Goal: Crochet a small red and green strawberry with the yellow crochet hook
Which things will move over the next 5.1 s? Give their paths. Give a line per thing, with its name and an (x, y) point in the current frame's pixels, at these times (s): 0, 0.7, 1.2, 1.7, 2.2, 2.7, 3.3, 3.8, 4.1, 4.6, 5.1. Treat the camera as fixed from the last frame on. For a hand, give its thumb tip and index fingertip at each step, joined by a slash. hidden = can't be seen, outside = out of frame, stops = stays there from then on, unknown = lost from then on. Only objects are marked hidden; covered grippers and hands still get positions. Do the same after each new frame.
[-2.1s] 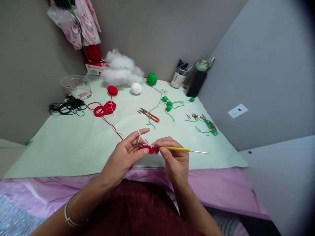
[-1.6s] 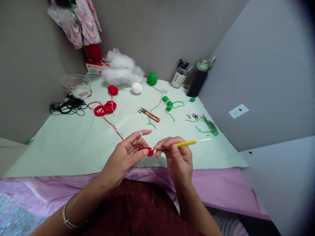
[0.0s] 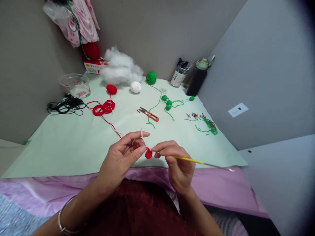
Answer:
yellow crochet hook: (188, 160) (163, 186) (187, 154) (181, 153) (163, 176) (181, 150) (190, 147) (189, 168) (163, 183) (181, 157) (180, 149)
small red and white crochet piece: (149, 154) (152, 154) (150, 149) (156, 152) (150, 154) (155, 153) (151, 153) (150, 150) (152, 151) stops
white yarn strand: (142, 134) (150, 135) (144, 130) (152, 135) (149, 135) (147, 134) (146, 136) (145, 134) (151, 138) (145, 135) (147, 137)
left hand: (147, 144)/(148, 134) (156, 153)/(153, 134) (152, 147)/(147, 126) (156, 151)/(155, 132) (155, 144)/(154, 130) (157, 149)/(155, 129) (155, 149)/(155, 134) (155, 148)/(154, 132) (155, 147)/(157, 135) (157, 148)/(155, 132) (157, 148)/(157, 135)
right hand: (166, 155)/(157, 156) (152, 161)/(147, 156) (167, 147)/(160, 148) (163, 148)/(158, 148) (152, 155)/(148, 148) (164, 145)/(160, 145) (174, 147)/(167, 149) (165, 158)/(157, 155) (155, 159)/(148, 155) (160, 151)/(154, 147) (164, 144)/(158, 144)

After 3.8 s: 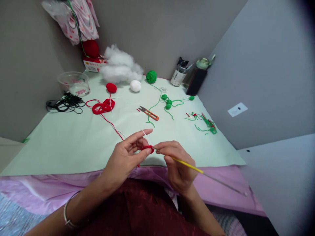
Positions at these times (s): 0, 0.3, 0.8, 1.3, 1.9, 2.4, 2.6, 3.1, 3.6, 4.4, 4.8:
yellow crochet hook: (188, 166) (162, 181) (181, 155) (179, 148) (187, 144) (173, 183) (174, 183) (168, 184) (170, 183) (162, 173) (178, 147)
white yarn strand: (144, 132) (150, 137) (145, 134) (146, 136) (145, 136) (145, 134) (142, 134) (140, 130) (139, 130) (141, 133) (142, 135)
left hand: (154, 147)/(153, 130) (155, 146)/(157, 133) (157, 147)/(154, 131) (157, 147)/(156, 134) (153, 147)/(154, 136) (149, 141)/(153, 130) (144, 140)/(153, 132) (145, 138)/(151, 130) (150, 146)/(149, 125) (151, 143)/(151, 130) (152, 146)/(152, 132)
right hand: (165, 156)/(156, 153) (154, 158)/(147, 153) (159, 150)/(153, 145) (163, 143)/(157, 143) (172, 143)/(164, 146) (158, 156)/(150, 151) (159, 157)/(151, 152) (156, 156)/(146, 153) (153, 157)/(145, 152) (151, 153)/(143, 147) (164, 145)/(158, 145)

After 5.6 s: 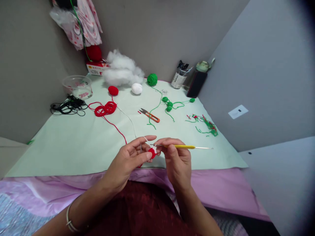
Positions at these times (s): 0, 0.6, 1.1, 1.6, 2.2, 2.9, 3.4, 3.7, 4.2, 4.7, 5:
yellow crochet hook: (183, 147) (190, 154) (175, 183) (180, 154) (179, 153) (190, 154) (188, 143) (178, 148) (180, 153) (178, 154) (179, 152)
left hand: (156, 151)/(156, 137) (152, 149)/(153, 137) (155, 151)/(153, 134) (156, 152)/(155, 136) (155, 151)/(156, 139) (154, 149)/(155, 139) (159, 154)/(159, 139) (161, 156)/(158, 135) (159, 156)/(157, 136) (156, 148)/(157, 137) (156, 149)/(157, 138)
right hand: (168, 144)/(161, 145) (171, 151)/(163, 152) (156, 160)/(148, 156) (164, 148)/(157, 148) (163, 148)/(157, 148) (172, 150)/(164, 151) (174, 145)/(165, 147) (160, 149)/(158, 148) (157, 150)/(159, 151) (155, 150)/(158, 149) (157, 149)/(161, 149)

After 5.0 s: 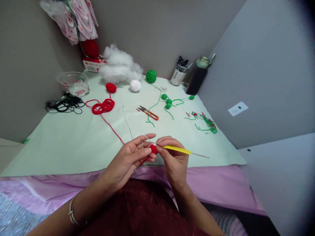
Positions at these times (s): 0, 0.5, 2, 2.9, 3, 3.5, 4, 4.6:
yellow crochet hook: (178, 149) (178, 147) (179, 150) (180, 139) (182, 140) (172, 175) (161, 173) (180, 140)
right hand: (155, 147)/(159, 147) (162, 143)/(157, 143) (162, 145)/(155, 145) (170, 139)/(162, 144) (170, 141)/(162, 145) (157, 155)/(149, 150) (152, 153)/(146, 148) (169, 139)/(162, 142)

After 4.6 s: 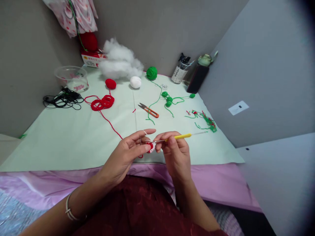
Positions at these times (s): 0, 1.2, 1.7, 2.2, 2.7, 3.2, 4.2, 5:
yellow crochet hook: (181, 137) (184, 149) (182, 143) (180, 145) (182, 138) (187, 161) (177, 149) (183, 145)
small red and white crochet piece: (151, 147) (149, 145) (150, 149) (151, 148) (150, 149) (148, 147) (154, 142) (158, 143)
white yarn strand: (145, 132) (143, 132) (144, 132) (143, 130) (141, 131) (144, 134) (148, 126) (152, 120)
left hand: (153, 144)/(155, 131) (153, 143)/(153, 129) (154, 146)/(154, 131) (155, 146)/(152, 128) (152, 143)/(152, 129) (151, 142)/(153, 131) (159, 141)/(159, 124) (161, 129)/(163, 119)
right hand: (170, 136)/(162, 139) (165, 144)/(157, 143) (166, 141)/(157, 141) (164, 142)/(156, 142) (173, 137)/(164, 142) (164, 150)/(156, 145) (154, 141)/(155, 139) (159, 137)/(160, 137)

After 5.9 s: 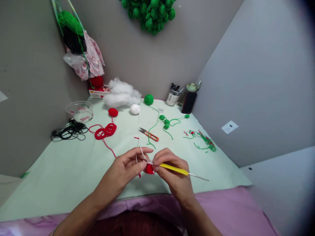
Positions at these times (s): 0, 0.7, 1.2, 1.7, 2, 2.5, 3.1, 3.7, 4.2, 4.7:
yellow crochet hook: (175, 169) (173, 172) (163, 168) (177, 158) (173, 159) (178, 165) (168, 176) (171, 168) (169, 159) (178, 166)
small red and white crochet piece: (150, 168) (149, 174) (141, 167) (164, 166) (161, 167) (158, 167) (145, 165) (146, 170) (145, 165) (144, 166)
white yarn strand: (141, 150) (139, 150) (133, 149) (96, 123) (135, 152) (128, 148) (138, 152) (138, 154) stops
left hand: (150, 161)/(153, 151) (149, 161)/(150, 151) (142, 160)/(143, 145) (98, 120)/(97, 116) (142, 134)/(138, 145) (125, 155)/(138, 170) (151, 164)/(149, 148) (149, 167)/(147, 150) (147, 162)/(147, 154) (145, 163)/(146, 153)
right hand: (152, 165)/(154, 166) (149, 170)/(154, 170) (143, 164)/(145, 165) (166, 160)/(171, 160) (161, 161)/(166, 161) (158, 162)/(163, 164) (149, 166)/(150, 165) (156, 165)/(150, 164) (160, 156)/(155, 158) (164, 164)/(156, 167)

